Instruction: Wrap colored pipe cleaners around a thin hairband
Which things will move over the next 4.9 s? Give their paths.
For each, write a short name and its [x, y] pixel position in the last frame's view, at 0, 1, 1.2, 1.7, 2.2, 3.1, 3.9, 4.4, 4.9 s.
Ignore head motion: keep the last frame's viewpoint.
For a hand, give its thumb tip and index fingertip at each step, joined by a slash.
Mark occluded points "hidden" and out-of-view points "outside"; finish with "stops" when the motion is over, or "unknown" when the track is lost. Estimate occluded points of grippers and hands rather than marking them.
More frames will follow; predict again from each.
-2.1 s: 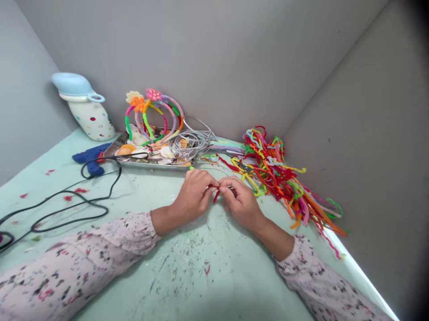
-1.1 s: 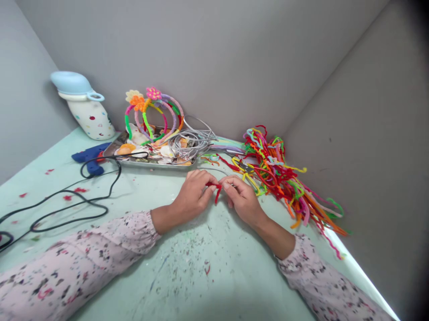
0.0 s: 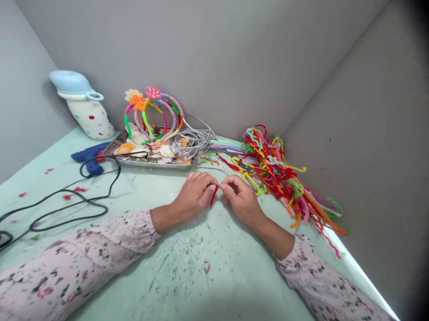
red pipe cleaner: [214, 193] [216, 190] [217, 191] [217, 190] [221, 184] [223, 181] [216, 187] [216, 184] [218, 182]

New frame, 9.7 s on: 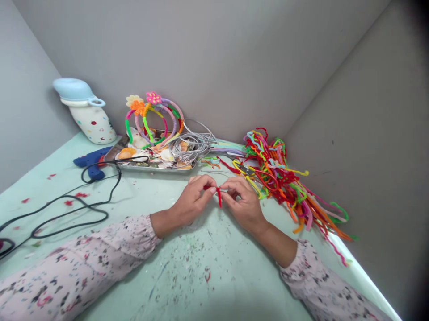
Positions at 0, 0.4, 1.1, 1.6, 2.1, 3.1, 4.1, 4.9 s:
left hand: [216, 188]/[216, 192] [217, 189]/[216, 193] [216, 190]/[216, 194] [218, 191]/[218, 195] [220, 196]/[217, 195] [216, 196]/[215, 197] [214, 191]/[215, 192] [214, 190]/[216, 191]

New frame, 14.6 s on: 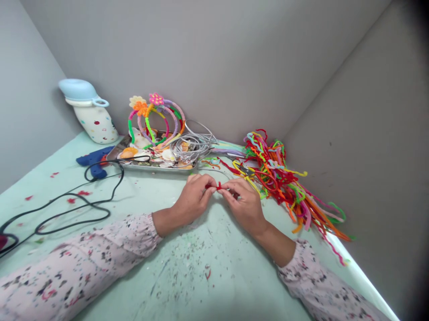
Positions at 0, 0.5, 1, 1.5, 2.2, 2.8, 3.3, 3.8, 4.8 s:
right hand: [223, 190]/[220, 189] [222, 190]/[219, 187] [221, 192]/[220, 191] [221, 191]/[221, 197] [222, 189]/[221, 199] [224, 192]/[220, 186] [223, 191]/[221, 188] [222, 191]/[223, 189] [223, 188]/[223, 194]

